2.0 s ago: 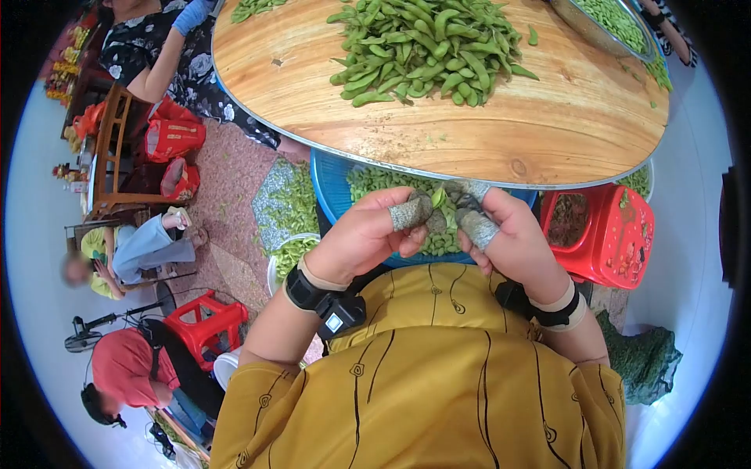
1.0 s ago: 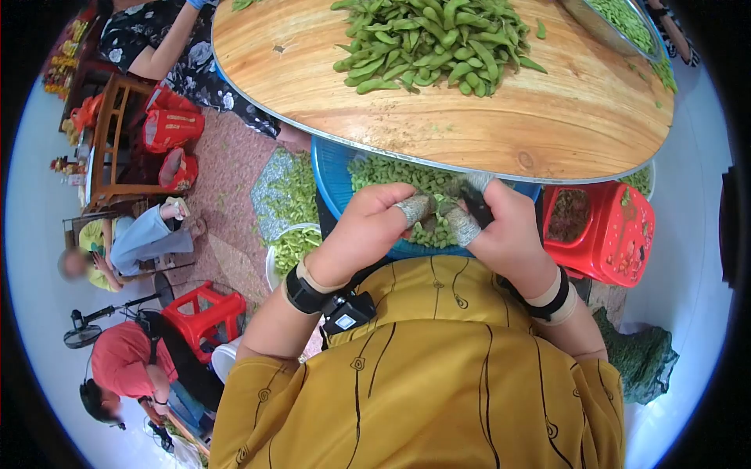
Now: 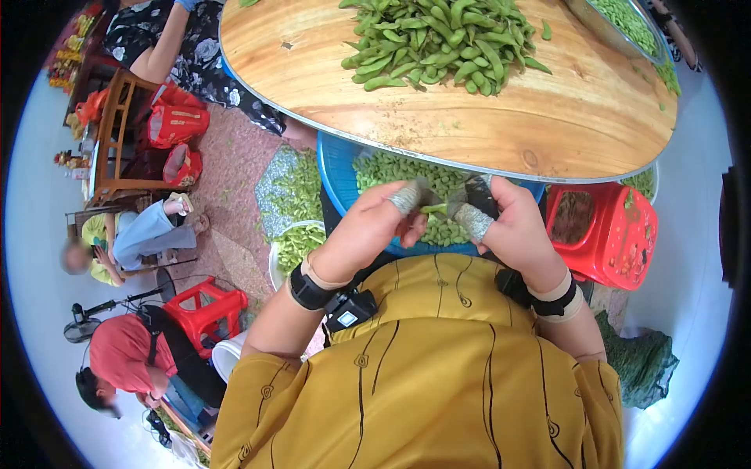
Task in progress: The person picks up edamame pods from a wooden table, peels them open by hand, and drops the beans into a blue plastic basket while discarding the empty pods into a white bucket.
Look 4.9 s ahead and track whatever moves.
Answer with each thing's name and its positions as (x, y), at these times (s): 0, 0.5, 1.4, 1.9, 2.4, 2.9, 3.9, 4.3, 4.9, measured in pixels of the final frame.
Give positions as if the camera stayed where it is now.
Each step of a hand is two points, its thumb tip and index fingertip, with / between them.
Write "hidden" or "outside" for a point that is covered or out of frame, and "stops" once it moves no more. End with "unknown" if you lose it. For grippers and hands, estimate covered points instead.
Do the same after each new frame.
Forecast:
green edamame pod: (435, 210) (420, 185) (440, 199) (441, 245) (401, 92) (379, 102) (330, 127) hidden hidden
green edamame pod: hidden hidden hidden hidden hidden hidden (430, 145) (442, 176) (456, 219)
left hand: (423, 191)/(437, 213) (416, 185)/(430, 179) (412, 190)/(424, 203) (412, 229)/(436, 237) (399, 126)/(400, 110) (411, 92)/(413, 91) (354, 117)/(366, 96) (324, 224)/(316, 202) (442, 234)/(442, 245)
right hand: (456, 216)/(459, 206) (445, 210)/(447, 189) (450, 213)/(438, 182) (451, 248)/(451, 230) (475, 262)/(467, 242) (579, 426)/(571, 421) (443, 158)/(443, 150) (442, 209)/(450, 193) (463, 238)/(463, 218)

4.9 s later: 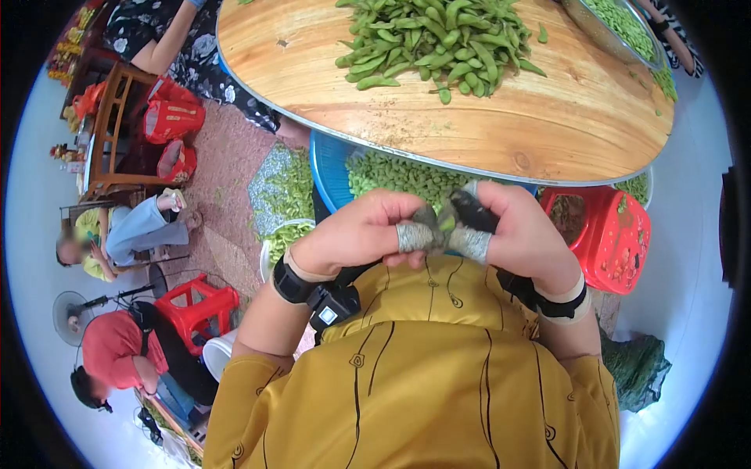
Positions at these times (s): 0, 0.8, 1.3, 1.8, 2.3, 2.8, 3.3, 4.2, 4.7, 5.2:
green edamame pod: (446, 219) (437, 191) (441, 204) (435, 162) (427, 119) hidden hidden hidden hidden hidden
green edamame pod: (377, 83) (377, 83) (377, 83) (377, 83) (377, 83) (377, 83) (362, 75) (427, 162) (436, 150) (441, 174)
left hand: (431, 234)/(432, 245) (410, 197)/(414, 194) (410, 193)/(426, 203) (432, 106)/(436, 89) (406, 121)/(418, 103) (318, 177)/(317, 157) (347, 109)/(357, 89) (401, 150)/(417, 143) (424, 167)/(429, 160) (421, 179)/(426, 169)
right hand: (453, 238)/(453, 218) (457, 209)/(440, 194) (453, 220)/(448, 188) (459, 216)/(463, 202) (462, 217)/(466, 204) (439, 219)/(443, 205) (456, 225)/(457, 208) (459, 172)/(457, 147) (460, 198)/(444, 162) (459, 197)/(436, 171)

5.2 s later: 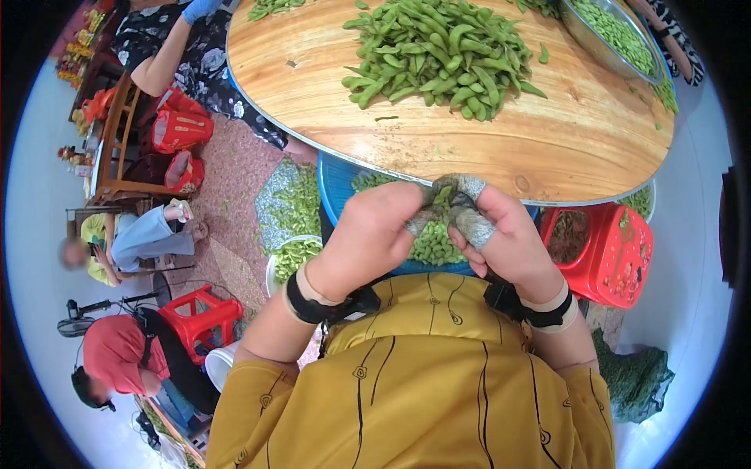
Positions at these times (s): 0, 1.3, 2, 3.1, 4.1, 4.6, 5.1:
green edamame pod: (442, 198) (443, 188) (450, 197) (457, 197) (455, 205) (448, 215) hidden
left hand: (424, 203)/(428, 194) (411, 211)/(417, 200) (425, 204)/(433, 215) (428, 211)/(434, 210) (429, 231)/(441, 222) (441, 225)/(445, 223) (385, 226)/(385, 225)
right hand: (459, 220)/(438, 195) (462, 215)/(444, 206) (466, 212)/(444, 202) (466, 215)/(473, 194) (456, 227)/(465, 207) (458, 233)/(452, 218) (452, 247)/(450, 229)

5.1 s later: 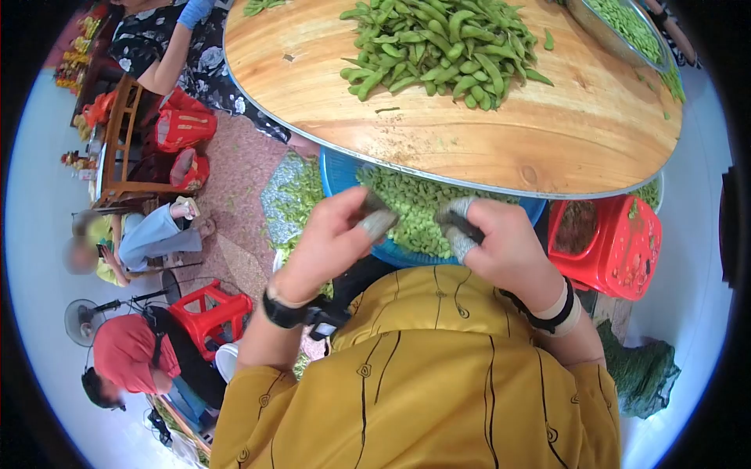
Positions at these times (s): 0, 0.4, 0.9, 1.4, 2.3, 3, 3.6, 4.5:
green edamame pod: (368, 84) (368, 84) (368, 84) (364, 70) (445, 187) (447, 184) (454, 214) hidden
left hand: (388, 221)/(388, 220) (379, 144)/(384, 126) (293, 178)/(301, 161) (358, 102)/(360, 82) (424, 194)/(439, 204) (428, 210)/(445, 201) (436, 214)/(448, 233) (333, 231)/(320, 210)
right hand: (457, 242)/(455, 223) (451, 247)/(456, 236) (448, 249)/(449, 237) (465, 256)/(473, 245) (473, 210)/(471, 179) (482, 226)/(456, 181) (469, 232)/(448, 206) (503, 47)/(513, 31)

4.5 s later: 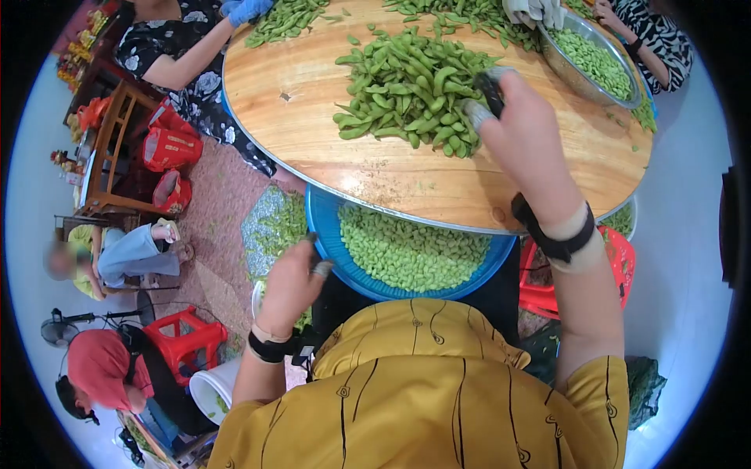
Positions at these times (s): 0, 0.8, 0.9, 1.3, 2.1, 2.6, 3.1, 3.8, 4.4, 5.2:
green edamame pod: hidden (461, 172) (459, 170) (445, 179) (446, 213) (442, 215) (441, 232) (430, 240) (419, 254) hidden
left hand: (317, 264)/(306, 244) (449, 193)/(468, 191) (450, 191)/(469, 189) (443, 197)/(449, 186) (427, 240)/(440, 225) (421, 235)/(430, 222) (433, 253)/(434, 245) (419, 256)/(424, 269) (397, 275)/(420, 275) (387, 273)/(398, 254)
right hand: (479, 103)/(489, 88) (469, 195)/(463, 194) (470, 196)/(464, 194) (483, 213)/(472, 195) (478, 254)/(455, 209) (471, 248)/(447, 212) (463, 245)/(443, 234) (453, 256)/(446, 243) (436, 273)/(443, 254) (429, 271)/(432, 257)

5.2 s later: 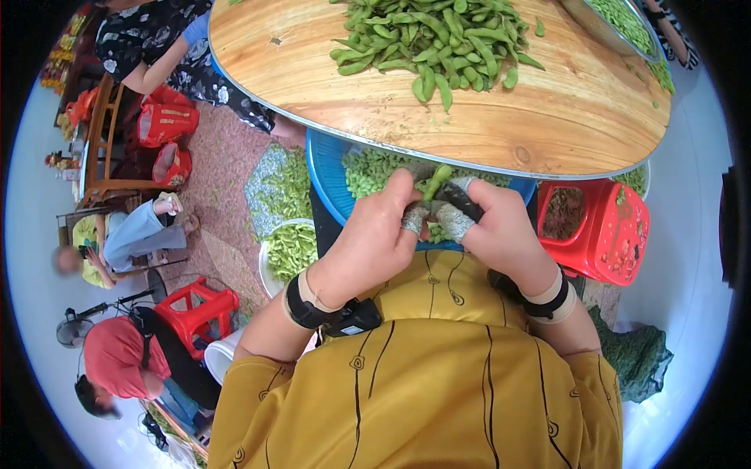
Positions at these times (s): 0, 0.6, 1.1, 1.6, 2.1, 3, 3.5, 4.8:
green edamame pod: (437, 182) (446, 176) (451, 186) (444, 188) (427, 185) (446, 176) (435, 180) (442, 194)
left hand: (401, 221)/(413, 198) (409, 216)/(422, 191) (423, 202)/(437, 193) (419, 191)/(434, 191) (411, 208)/(419, 190) (435, 188)/(448, 198) (430, 199)/(442, 202) (434, 213)/(430, 209)
right hand: (448, 217)/(450, 202) (444, 199)/(443, 189) (457, 191)/(453, 190) (450, 204)/(442, 191) (464, 210)/(475, 201) (468, 219)/(467, 205) (468, 224)/(470, 201) (467, 214)/(448, 203)

